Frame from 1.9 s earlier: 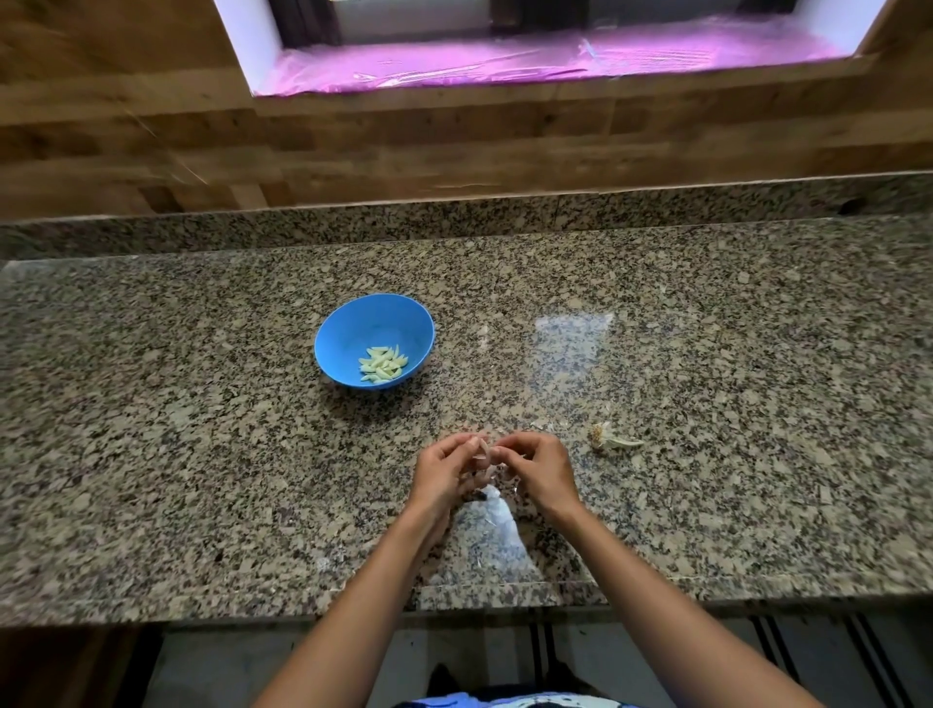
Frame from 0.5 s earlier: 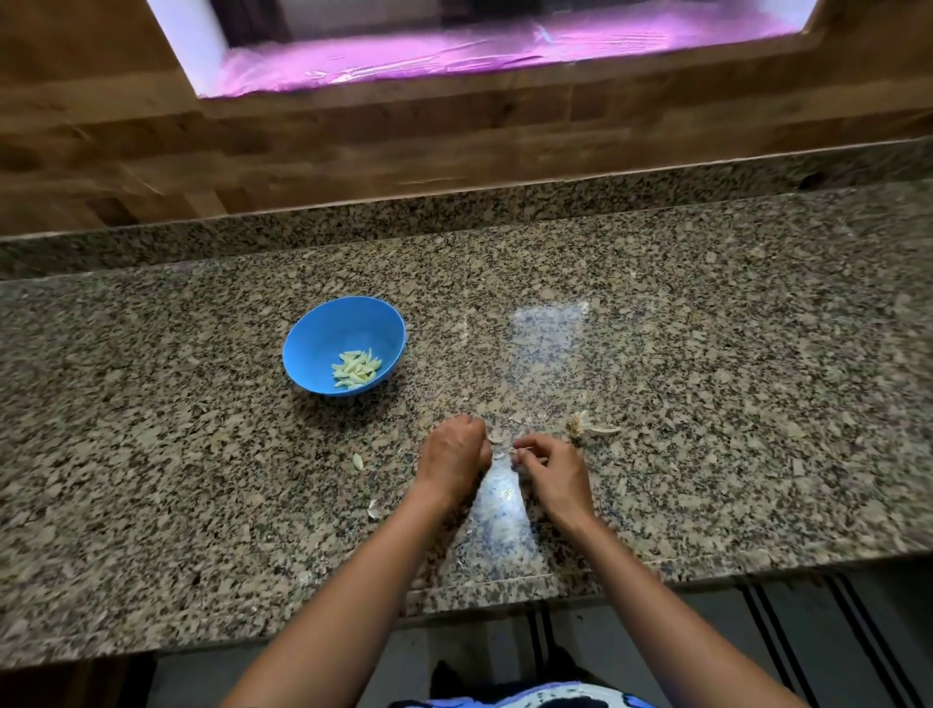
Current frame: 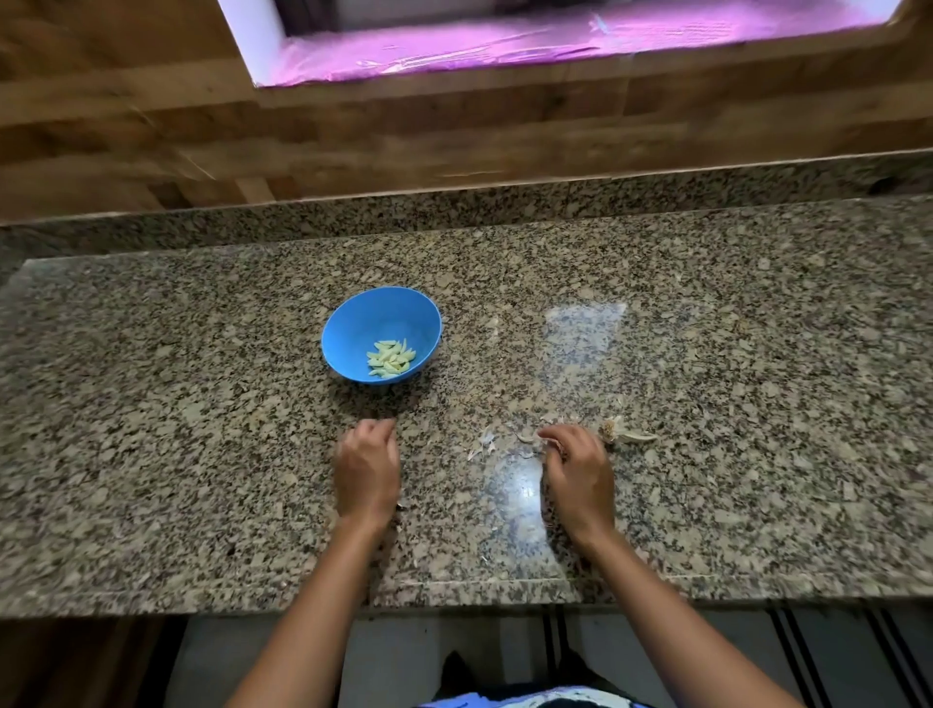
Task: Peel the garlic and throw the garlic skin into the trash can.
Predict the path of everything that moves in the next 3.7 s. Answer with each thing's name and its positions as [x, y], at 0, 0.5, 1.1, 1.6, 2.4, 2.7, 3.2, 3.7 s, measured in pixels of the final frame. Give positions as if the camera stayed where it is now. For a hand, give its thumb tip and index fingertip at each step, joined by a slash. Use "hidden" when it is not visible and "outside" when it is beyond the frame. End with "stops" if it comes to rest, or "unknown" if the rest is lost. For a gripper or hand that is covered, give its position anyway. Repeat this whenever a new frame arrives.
bunch of papery garlic skins: [500, 439] [496, 455] [491, 473] [500, 510] [573, 497] [598, 515] [478, 559] outside
left hand: [392, 433]/[391, 421] [578, 448]/[571, 405] [489, 463]/[500, 454] [512, 483]/[518, 470] [522, 451]/[490, 403] [553, 520]/[566, 484] [401, 547]/[405, 543] [205, 699]/outside
right hand: [548, 447]/[540, 426] [609, 439]/[618, 406] [529, 449]/[509, 451] [494, 466]/[490, 464] [591, 468]/[581, 468] [610, 479]/[600, 478] [503, 486]/[500, 493] [301, 605]/[278, 642]

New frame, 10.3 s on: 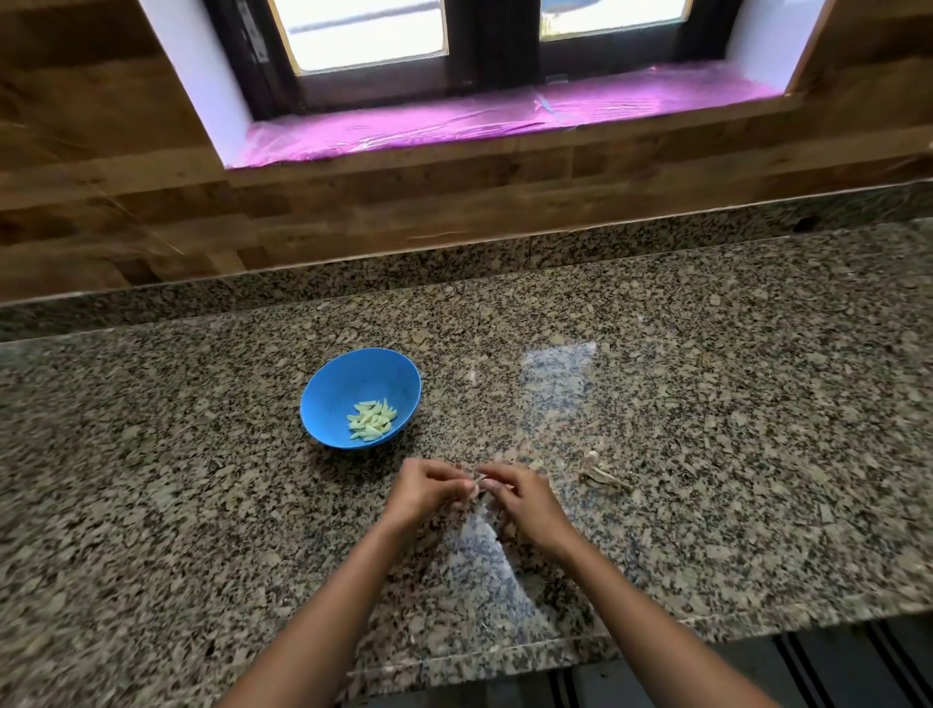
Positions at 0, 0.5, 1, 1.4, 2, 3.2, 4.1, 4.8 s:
garlic clove: [477, 480] [470, 488] [475, 497] [471, 478] [473, 484] [473, 503] [438, 502] [391, 511]
bits of papery garlic skin: hidden hidden hidden hidden hidden hidden [479, 498] [536, 516]
left hand: [475, 486]/[474, 481] [472, 486]/[469, 483] [474, 494]/[469, 512] [468, 476]/[470, 475] [466, 475]/[465, 488] [468, 511]/[466, 491] [430, 508]/[414, 475] [481, 544]/[506, 505]
right hand: [481, 480]/[473, 465] [469, 487]/[466, 493] [476, 488]/[476, 499] [474, 477]/[468, 497] [478, 481]/[478, 503] [479, 498]/[472, 514] [494, 509]/[489, 515] [545, 505]/[538, 511]

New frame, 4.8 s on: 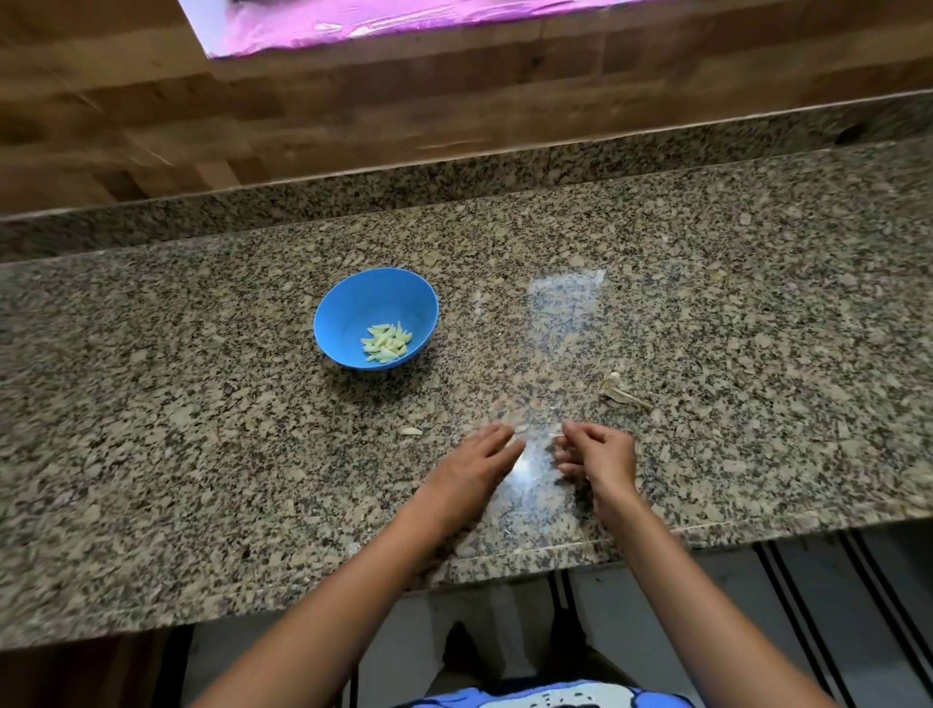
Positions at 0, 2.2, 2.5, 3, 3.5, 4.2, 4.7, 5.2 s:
garlic bulb with dry stem: [618, 391] [618, 391] [618, 391] [618, 391] [618, 391] [618, 391] [618, 391] [574, 375]
bits of papery garlic skin: [555, 435] outside outside outside hidden hidden hidden hidden
left hand: [500, 461]/[525, 425] outside outside outside outside [219, 680]/[232, 646] [409, 452]/[418, 437] [508, 358]/[503, 344]
right hand: [564, 424]/[558, 430] outside outside outside outside [289, 675]/[277, 662] [627, 408]/[641, 368] [571, 385]/[571, 380]

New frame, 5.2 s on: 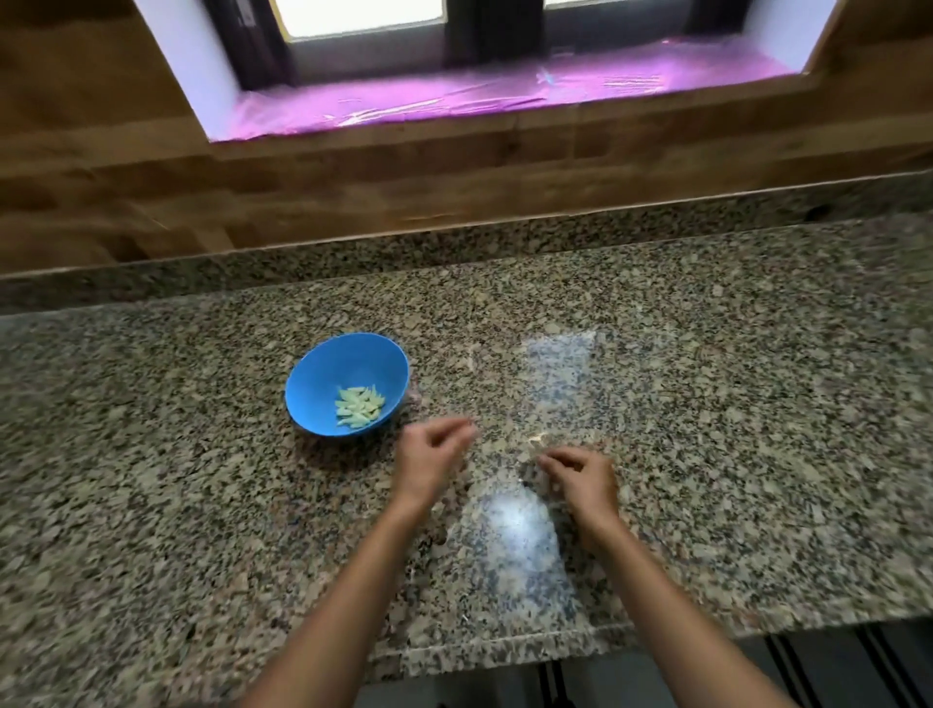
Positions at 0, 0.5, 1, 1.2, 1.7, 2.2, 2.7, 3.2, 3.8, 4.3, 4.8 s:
garlic bulb with dry stem: [541, 445] [488, 455] [562, 454] [567, 459] stops
left hand: [471, 429]/[468, 414] [473, 462]/[485, 474] [462, 482]/[460, 470] [454, 482]/[454, 471] [462, 501]/[458, 498] [465, 497]/[463, 499] [450, 496]/[452, 485] [469, 489]/[468, 489] [456, 478]/[457, 505] [452, 481]/[453, 484] [448, 472]/[450, 487]
right hand: [537, 457]/[539, 450] [487, 465]/[485, 461] [545, 475]/[563, 429] [465, 514]/[474, 462] [468, 513]/[485, 460] [469, 518]/[481, 465] [507, 476]/[508, 462] [473, 498]/[468, 465] [467, 482]/[461, 487] [455, 486]/[455, 507] [465, 482]/[458, 495]

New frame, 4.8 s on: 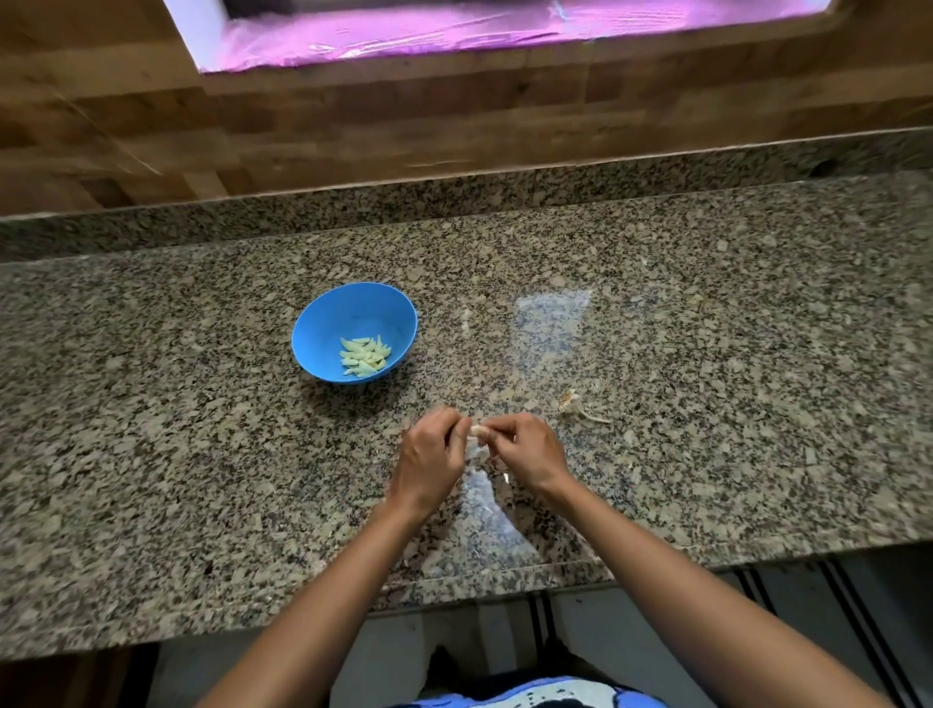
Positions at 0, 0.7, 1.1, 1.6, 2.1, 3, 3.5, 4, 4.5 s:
garlic clove: [477, 431] [459, 430] [471, 439] [473, 444] [476, 452] [480, 451] stops
left hand: [462, 417]/[464, 431] [444, 419]/[450, 442] [463, 430]/[467, 443] [445, 430]/[450, 432] [473, 454]/[472, 439] [470, 456]/[475, 450] [469, 458]/[471, 463] [450, 452]/[455, 438] [485, 451]/[477, 440]
right hand: [478, 426]/[471, 439] [482, 439]/[487, 443] [467, 438]/[469, 452] [472, 451]/[468, 453] [473, 455]/[468, 457] [483, 448]/[482, 462] [496, 449]/[489, 441] [494, 450]/[489, 442] [488, 460]/[484, 443]

